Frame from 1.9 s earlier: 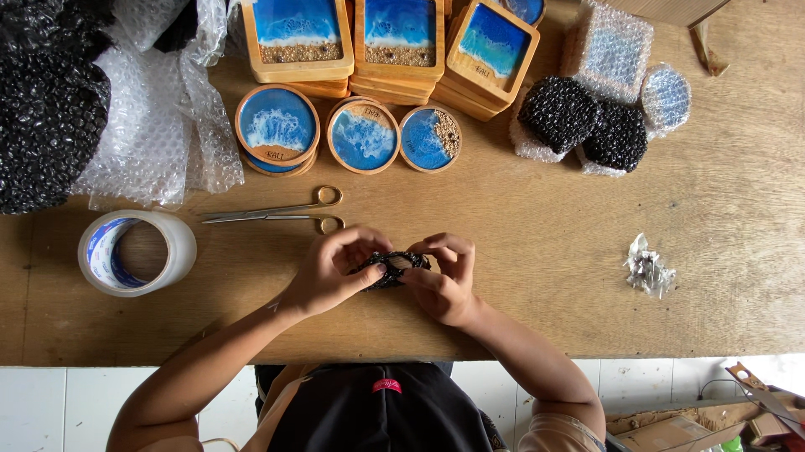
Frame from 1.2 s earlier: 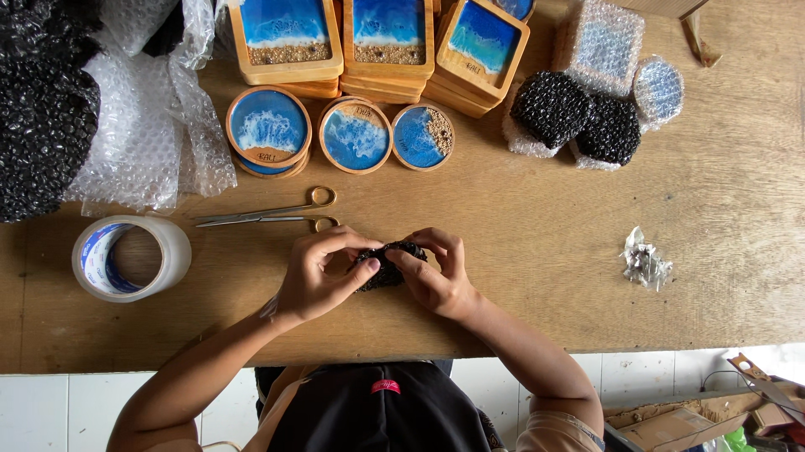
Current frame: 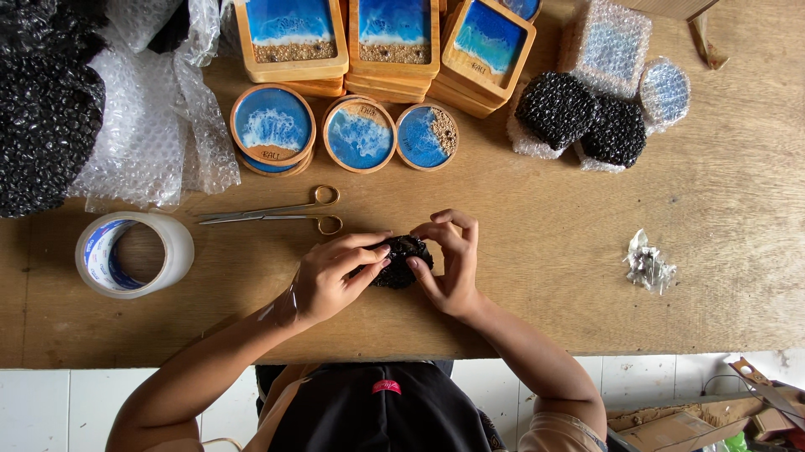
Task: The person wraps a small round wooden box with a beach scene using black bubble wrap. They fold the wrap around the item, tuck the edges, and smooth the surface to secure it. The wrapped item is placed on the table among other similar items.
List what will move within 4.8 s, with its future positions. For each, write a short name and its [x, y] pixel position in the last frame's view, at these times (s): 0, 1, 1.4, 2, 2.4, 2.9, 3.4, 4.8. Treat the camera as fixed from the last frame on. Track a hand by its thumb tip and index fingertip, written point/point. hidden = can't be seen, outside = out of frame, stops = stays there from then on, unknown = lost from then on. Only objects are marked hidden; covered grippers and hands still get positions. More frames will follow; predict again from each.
round box in black bubble wrap: [398, 261] [408, 287] [416, 290] [438, 278] [434, 275] [446, 285] [432, 278] [409, 302]
strip of clear tape: hidden [386, 328] [423, 307] [471, 280] [457, 275] hidden hidden hidden
left hand: [388, 258]/[390, 257] [446, 317]/[442, 333] [452, 315]/[458, 325] [438, 280]/[446, 279] [439, 273]/[446, 275] [446, 271]/[449, 276] [447, 266]/[449, 261] [414, 309]/[399, 302]
right hand: [413, 257]/[428, 230] [393, 331]/[404, 321] [394, 336]/[405, 335] [484, 269]/[487, 268] [457, 269]/[464, 263] [456, 270]/[466, 262] [446, 261]/[456, 258] [424, 288]/[434, 296]

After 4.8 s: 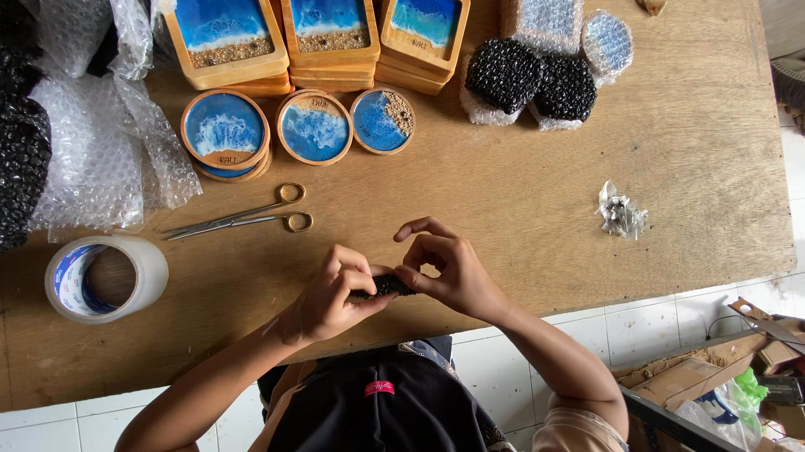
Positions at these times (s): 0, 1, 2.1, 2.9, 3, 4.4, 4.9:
round box in black bubble wrap: [386, 285] [358, 260] [346, 240] [336, 239] [336, 240] [378, 258] [353, 267]
left hand: [393, 292]/[375, 286] [357, 273]/[344, 235] [348, 245]/[350, 237] [355, 255]/[346, 227] [353, 252]/[347, 228] [373, 275]/[369, 278] [411, 301]/[395, 303]
right hand: [398, 270]/[410, 275] [371, 267]/[388, 230] [362, 240]/[353, 232] [357, 246]/[358, 231] [356, 241]/[356, 235] [377, 265]/[369, 236] [333, 345]/[326, 336]

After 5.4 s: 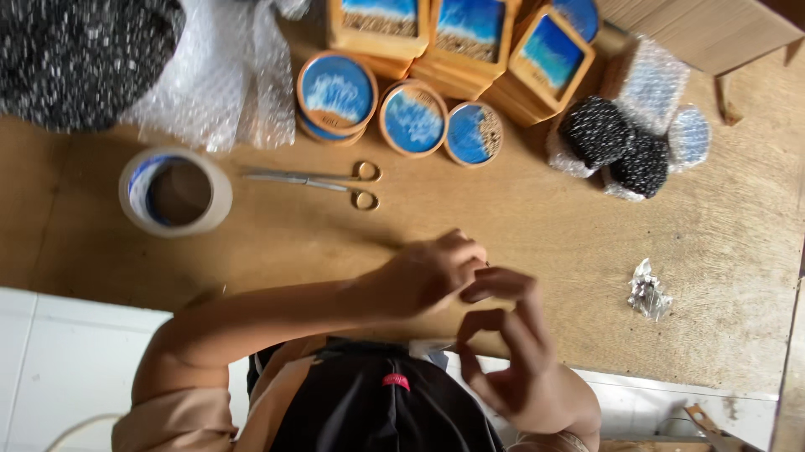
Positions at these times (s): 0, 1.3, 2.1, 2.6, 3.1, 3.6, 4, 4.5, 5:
round box in black bubble wrap: hidden [421, 215] [416, 215] [425, 224] [427, 226] [428, 230] [445, 226] [413, 225] [419, 227]
strip of clear tape: [431, 345] [445, 219] hidden hidden hidden hidden hidden hidden hidden
left hand: [471, 277]/[471, 277] [435, 216]/[422, 189] [435, 220]/[417, 192] [438, 237]/[428, 208] [440, 245]/[447, 207] [433, 234]/[440, 225] [436, 218]/[438, 218] [426, 231]/[421, 220] [426, 259]/[419, 226]
right hand: [466, 341]/[467, 334] [447, 216]/[468, 201] [437, 217]/[447, 214] [445, 226]/[464, 212] [446, 235]/[449, 235] [441, 239]/[438, 240] [443, 228]/[446, 228] [429, 236]/[430, 241] [435, 233]/[434, 241]

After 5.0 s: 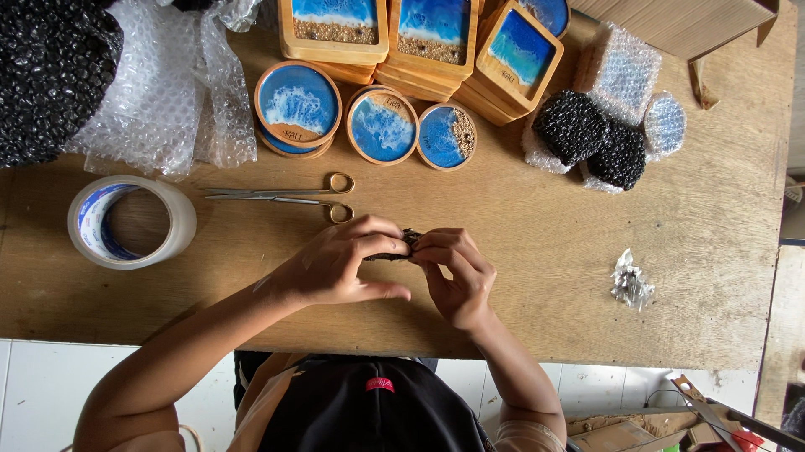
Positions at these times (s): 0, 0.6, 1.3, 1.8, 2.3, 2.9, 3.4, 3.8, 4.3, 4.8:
left hand: [405, 279]/[395, 246] [401, 249]/[384, 226] [396, 246]/[377, 231] [391, 247]/[379, 237] [402, 261]/[402, 248] [401, 269]/[397, 247] [402, 268]/[395, 238] [396, 256]/[391, 233] [399, 255]/[389, 232] [395, 247]/[390, 223]
right hand: [413, 250]/[413, 259] [412, 242]/[413, 245] [413, 240]/[413, 244] [408, 240]/[413, 243] [412, 250]/[416, 251] [413, 254]/[411, 245] [401, 259]/[411, 241] [395, 265]/[407, 229] [386, 254]/[402, 234] [410, 267]/[451, 221]

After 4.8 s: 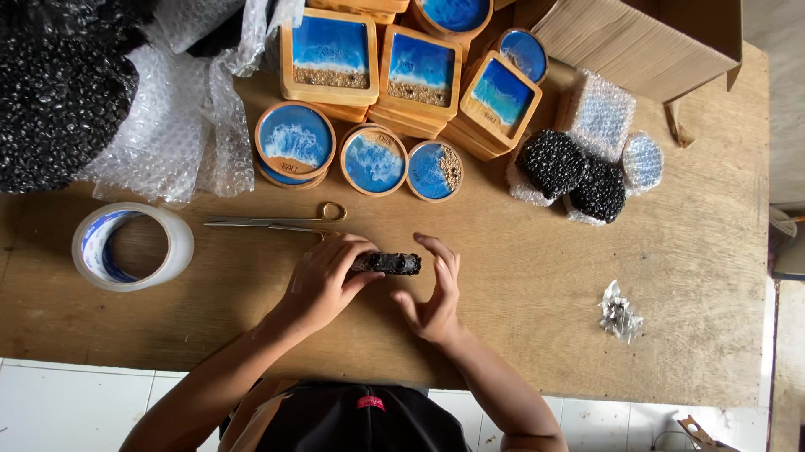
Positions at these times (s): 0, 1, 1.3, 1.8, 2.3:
round box in black bubble wrap: [386, 264] [395, 247] [394, 250] [419, 249] [441, 249]
left hand: [381, 274]/[377, 251] [377, 266]/[376, 228] [377, 273]/[375, 229] [366, 261]/[383, 239] [368, 266]/[381, 244]
right hand: [394, 293]/[432, 251] [414, 259]/[413, 252] [413, 260]/[410, 250] [423, 256]/[412, 260] [421, 261]/[403, 257]

